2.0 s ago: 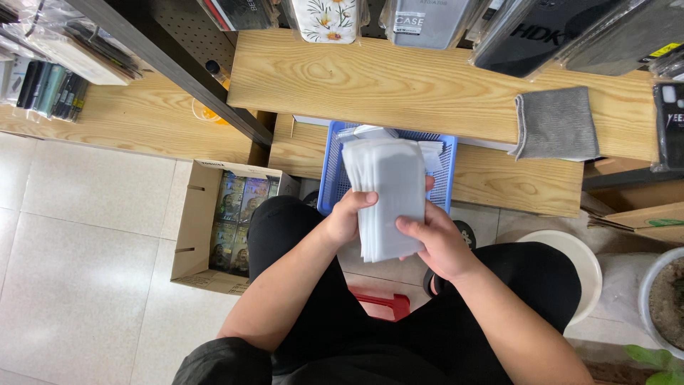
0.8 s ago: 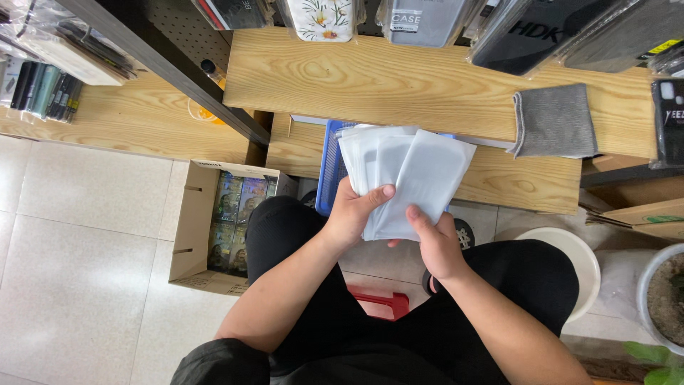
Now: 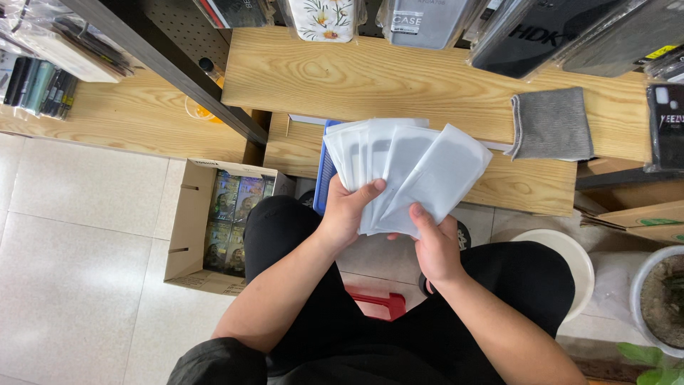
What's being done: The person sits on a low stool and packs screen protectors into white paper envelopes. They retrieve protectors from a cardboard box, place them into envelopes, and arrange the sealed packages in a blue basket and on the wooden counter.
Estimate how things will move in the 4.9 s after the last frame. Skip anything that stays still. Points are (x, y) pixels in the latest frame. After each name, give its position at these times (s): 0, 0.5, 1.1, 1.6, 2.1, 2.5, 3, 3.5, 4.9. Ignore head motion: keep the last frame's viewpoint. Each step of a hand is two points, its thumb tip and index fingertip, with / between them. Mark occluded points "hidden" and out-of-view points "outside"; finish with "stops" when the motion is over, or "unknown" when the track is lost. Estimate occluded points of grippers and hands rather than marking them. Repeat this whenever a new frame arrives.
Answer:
stack of white envelopes: (404, 176) (405, 169) (405, 166) (404, 163) (407, 161) (409, 161) (416, 163) (422, 163) (403, 161)
left hand: (400, 185)/(397, 166) (368, 178)/(373, 158) (379, 171)/(374, 153) (379, 172)/(368, 150) (377, 168)/(371, 150) (373, 163)/(372, 149) (381, 166)/(380, 157) (383, 166)/(386, 159) (362, 167)/(363, 156)
right hand: (414, 199)/(398, 204) (421, 193)/(403, 196) (426, 191)/(409, 189) (428, 190)/(413, 186) (429, 190)/(419, 183) (428, 190)/(420, 178) (420, 190)/(418, 189) (428, 191)/(425, 184) (425, 183)/(415, 179)

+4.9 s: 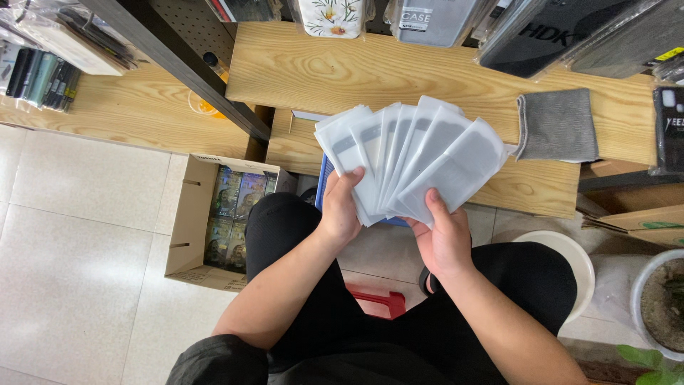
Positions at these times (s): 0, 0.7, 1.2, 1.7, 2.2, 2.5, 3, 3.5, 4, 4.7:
stack of white envelopes: (408, 159) (417, 153) (417, 154) (420, 150) (432, 148) (465, 169) (427, 163) (440, 89) (435, 69) (429, 81)
left hand: (367, 165)/(368, 153) (361, 156)/(374, 153) (362, 155)/(366, 145) (352, 156)/(359, 138) (366, 171)/(383, 145) (357, 168)/(384, 150) (394, 169)/(392, 147) (423, 102)/(430, 81) (417, 91)/(415, 45) (421, 94)/(416, 72)
right hand: (431, 182)/(420, 178) (450, 177)/(435, 175) (438, 182)/(430, 180) (447, 180)/(435, 176) (456, 176)/(448, 168) (476, 201)/(490, 165) (429, 190)/(429, 207) (424, 100)/(437, 74) (425, 91)/(447, 59) (423, 106)/(434, 84)

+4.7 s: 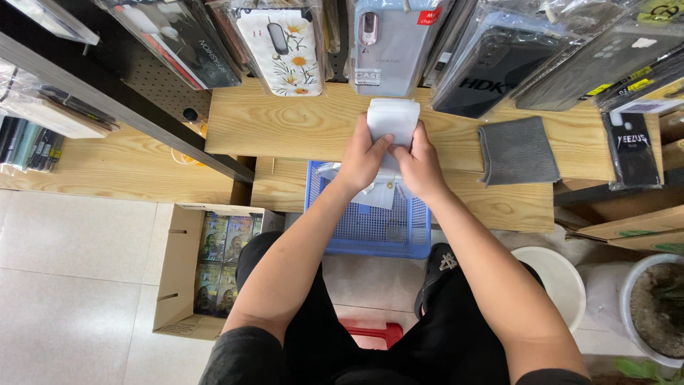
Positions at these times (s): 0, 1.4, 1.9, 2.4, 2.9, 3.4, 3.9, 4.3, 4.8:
single white envelope: hidden (397, 142) (370, 216) (372, 216) (412, 271) (416, 286) (396, 264) (380, 246) (372, 237)
black HD screen protector: hidden hidden hidden (372, 164) (432, 219) (468, 202) (406, 245) (388, 238) (382, 234)
left hand: (387, 136)/(381, 116) (375, 139)/(359, 123) (363, 194)/(399, 193) (374, 197)/(403, 202) (416, 257)/(448, 255) (414, 259)/(448, 265) (385, 219)/(433, 236) (370, 197)/(419, 215) (364, 201)/(404, 210)
right hand: (391, 146)/(399, 125) (400, 148)/(403, 146) (368, 254)/(368, 267) (392, 239)/(393, 239) (460, 210)/(416, 185) (530, 153)/(489, 149) (466, 178)/(426, 177) (428, 215)/(413, 171) (398, 244)/(391, 185)

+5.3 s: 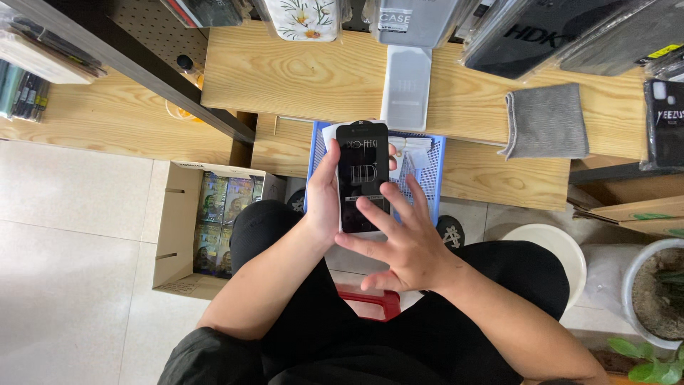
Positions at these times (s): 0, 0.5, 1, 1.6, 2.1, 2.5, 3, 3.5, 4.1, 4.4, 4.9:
single white envelope: (344, 180) (359, 192) (368, 201) (382, 213) (377, 207) (392, 194) (378, 209) (364, 194) (326, 160) (338, 165) (336, 175)
black HD screen protector: (363, 176) (374, 184) (381, 194) (398, 217) (390, 204) (403, 223) (398, 205) (380, 185) (332, 150) (347, 153) (348, 158)
left hand: (330, 132)/(388, 138) (344, 135)/(407, 149) (359, 145)/(413, 161) (386, 177)/(427, 193) (376, 150)/(420, 167) (397, 193)/(427, 200) (385, 162)/(413, 170) (359, 140)/(380, 147) (295, 122)/(321, 94) (306, 126)/(320, 93) (303, 127)/(323, 97)
right hand: (359, 294)/(335, 242) (379, 287)/(346, 244) (388, 263)/(361, 221) (428, 231)/(412, 169) (387, 260)/(365, 212) (417, 226)/(407, 165) (429, 215)/(431, 144) (415, 226)/(404, 158) (392, 259)/(367, 203) (374, 270)/(358, 215) (396, 253)/(384, 200)

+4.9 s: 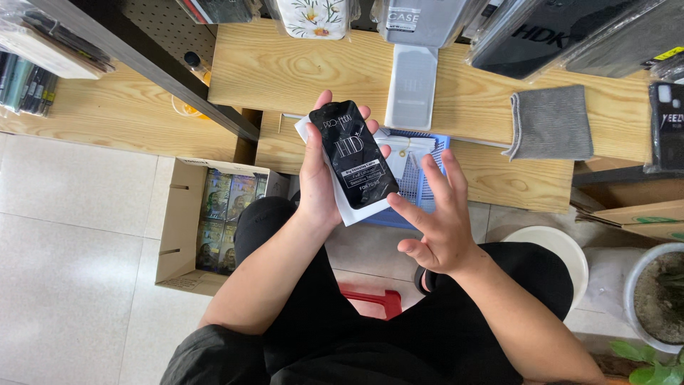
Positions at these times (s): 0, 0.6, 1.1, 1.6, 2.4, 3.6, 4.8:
single white envelope: (342, 171) (343, 170) (347, 177) (386, 192) (399, 185) (379, 184) (394, 174)
black HD screen protector: (354, 155) (355, 155) (372, 168) (412, 206) (418, 197) (468, 210) (466, 203)
left hand: (310, 123)/(330, 94) (312, 124)/(330, 96) (353, 137)/(359, 110) (417, 210)/(415, 148) (421, 198)/(413, 140) (374, 161)/(388, 141) (398, 165)/(391, 168)
right hand: (400, 249)/(389, 197) (399, 251)/(390, 197) (396, 281)/(371, 228) (428, 244)/(409, 188) (442, 187)/(430, 144) (526, 189)/(442, 164) (518, 178)/(430, 164)

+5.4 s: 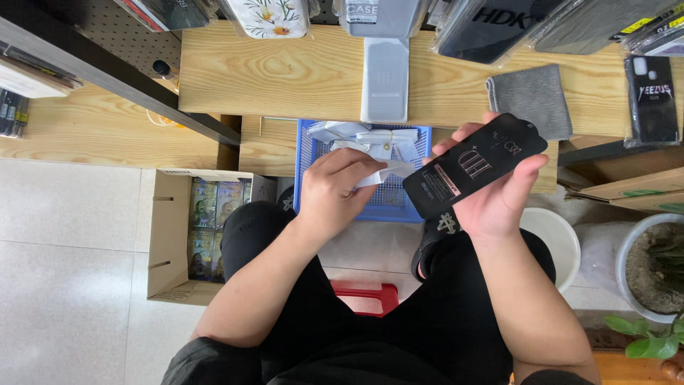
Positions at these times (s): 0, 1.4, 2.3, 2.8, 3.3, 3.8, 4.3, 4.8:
single white envelope: (383, 174) (386, 201) (360, 189) (400, 184) (405, 189) (400, 197) (360, 152) (304, 83)
left hand: (376, 168)/(381, 167) (398, 176)/(401, 182) (331, 127)/(351, 139) (389, 176)/(376, 180) (398, 185)/(383, 189) (381, 171)/(391, 187) (338, 127)/(350, 135) (295, 76)/(280, 47)
right hand: (543, 163)/(484, 117) (414, 175)/(403, 159) (357, 229)/(361, 244) (392, 172)/(389, 195) (434, 145)/(428, 161) (429, 155)/(424, 163) (377, 180)/(377, 192) (397, 111)/(414, 105)

